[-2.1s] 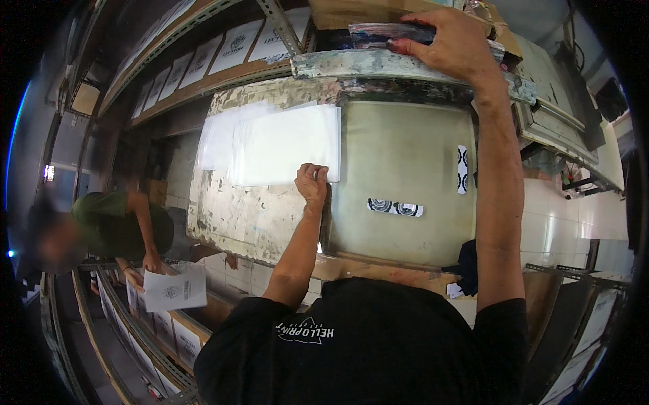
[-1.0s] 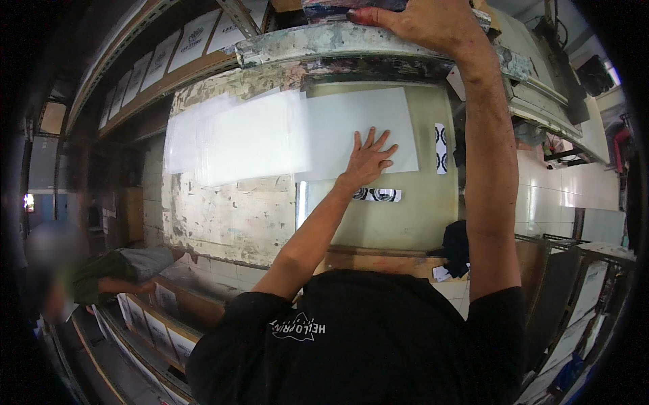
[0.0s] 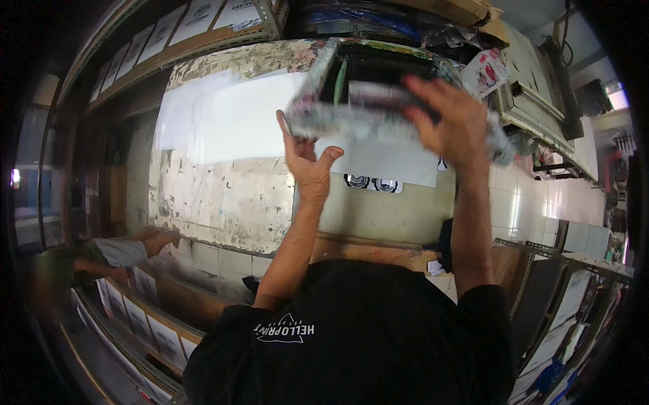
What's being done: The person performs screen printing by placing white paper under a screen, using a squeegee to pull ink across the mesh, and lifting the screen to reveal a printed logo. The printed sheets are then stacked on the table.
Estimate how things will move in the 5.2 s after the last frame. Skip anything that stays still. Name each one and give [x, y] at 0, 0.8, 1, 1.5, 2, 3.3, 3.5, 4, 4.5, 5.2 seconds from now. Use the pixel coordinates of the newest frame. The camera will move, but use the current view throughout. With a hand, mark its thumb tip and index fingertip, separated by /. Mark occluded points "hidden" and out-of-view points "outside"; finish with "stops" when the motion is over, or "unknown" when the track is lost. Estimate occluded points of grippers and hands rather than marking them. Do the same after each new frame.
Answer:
ink-stained screen printing frame: [396, 93] [380, 123] [379, 120] [383, 113] [400, 52] [382, 34] [384, 32] [395, 39] [406, 40] [390, 101]
ink-stained squeegee: [398, 96] [387, 89] [385, 67] [391, 143] [400, 23] [400, 2] [402, 2] [396, 5] [399, 4] [390, 127]
white paper sheet: [248, 119] [248, 119] [248, 119] [248, 119] [248, 119] [256, 119] [255, 117] [334, 136] [376, 133] [381, 173]
left hand: [350, 151]/[298, 115] [335, 204]/[314, 175] [336, 203]/[314, 175] [333, 193]/[308, 170] [325, 153]/[304, 144] [300, 147]/[294, 144] [282, 137]/[279, 139] [364, 159]/[363, 140] [403, 167]/[407, 146] [340, 162]/[304, 129]
right hand: [403, 112]/[406, 81] [386, 102]/[380, 74] [386, 74]/[378, 53] [390, 148]/[378, 129] [401, 51]/[406, 10] [408, 21]/outside [407, 19]/outside [402, 23]/outside [401, 20]/outside [396, 139]/[393, 109]

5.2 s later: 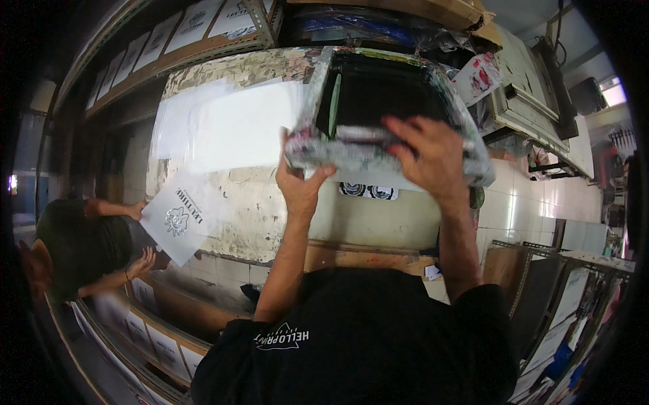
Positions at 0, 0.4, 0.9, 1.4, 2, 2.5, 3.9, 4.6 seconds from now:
ink-stained screen printing frame: [385, 109] [379, 130] [376, 131] [378, 125] [399, 65] [398, 44] [386, 37] [396, 42]
ink-stained squeegee: [385, 136] [376, 172] [383, 76] [385, 136] [390, 31] [386, 1] [393, 4] [389, 9]
white paper sheet: [377, 181] [377, 181] [377, 181] [377, 181] [377, 181] [360, 134] [235, 180] [235, 180]
white paper sheet: [248, 127] [248, 127] [248, 127] [248, 127] [248, 127] [248, 127] [302, 127] [377, 141]
left hand: [336, 171]/[300, 138] [332, 206]/[309, 181] [334, 212]/[310, 185] [332, 206]/[305, 184] [316, 164]/[299, 154] [279, 160]/[282, 161] [333, 158]/[329, 144] [404, 177]/[410, 159]
right hand: [391, 148]/[388, 118] [375, 185]/[365, 156] [382, 86]/[375, 63] [385, 140]/[371, 124] [389, 52]/[400, 15] [396, 13]/outside stops

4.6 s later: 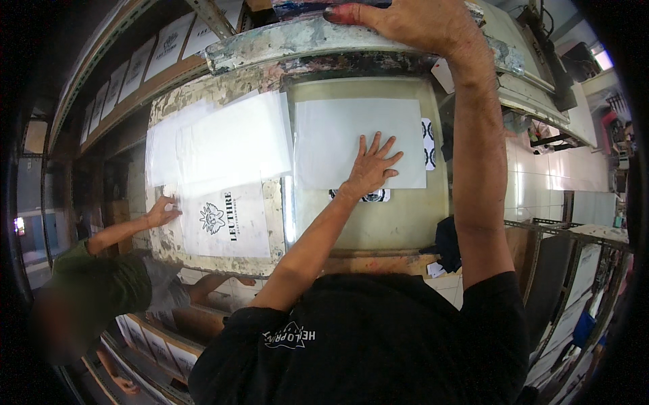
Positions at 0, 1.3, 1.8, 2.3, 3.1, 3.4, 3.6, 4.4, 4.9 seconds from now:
ink-stained screen printing frame: [350, 43] [361, 129] [356, 131] [361, 123] [354, 34] [330, 42] [332, 42] [334, 39] [354, 39]
ink-stained squeegee: [335, 7] [363, 113] [357, 64] [373, 171] outside [334, 6] [338, 7] [334, 0] [331, 1]
white paper sheet: [360, 143] hidden hidden hidden [332, 152] [245, 176] [211, 194] [163, 256] [163, 256]
white paper sheet: [233, 144] [233, 144] [233, 144] [233, 144] [233, 144] [233, 144] [233, 144] [301, 155] [356, 138]
left hand: [396, 173]/[400, 154] [327, 219]/[300, 197] [328, 220]/[299, 197] [317, 202]/[283, 185] [283, 173]/[286, 177] [208, 212]/[207, 214] [198, 209]/[186, 218] [335, 171]/[328, 150] [381, 159]/[382, 134]
right hand: [337, 14]/outside [365, 126]/[353, 97] [358, 69]/[344, 56] [366, 180]/[354, 156] [344, 16]/outside [346, 22]/outside [351, 25]/outside [340, 19]/outside [335, 15]/outside

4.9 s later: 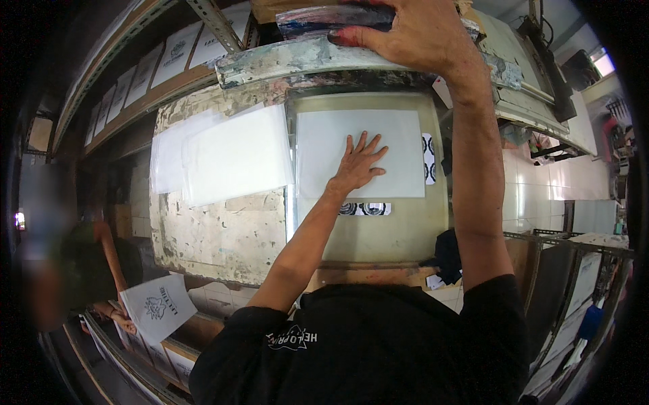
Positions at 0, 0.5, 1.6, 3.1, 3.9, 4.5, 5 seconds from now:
ink-stained screen printing frame: [360, 59] [361, 62] [365, 141] [364, 93] [342, 61] [341, 57] [355, 68]
ink-stained squeegee: [340, 20] [341, 23] [367, 186] [360, 60] [354, 25] [354, 21] [346, 25]
white paper sheet: [360, 153] [360, 161] hidden [353, 172] [251, 190] [190, 225] [190, 225]
white paper sheet: [238, 154] [238, 154] [238, 154] [238, 154] [238, 154] [216, 169] [313, 161]
left hand: [384, 174]/[386, 149] [389, 186]/[390, 159] [327, 228]/[303, 206] [306, 177]/[285, 169] [204, 225]/[200, 228] [266, 170]/[264, 170] [353, 178]/[350, 161]
right hand: [343, 35]/outside [346, 40]/[360, 5] [367, 199]/[354, 170] [364, 89]/[365, 44] [366, 39]/[363, 4] [362, 38]/[364, 2] [352, 40]/[367, 9]

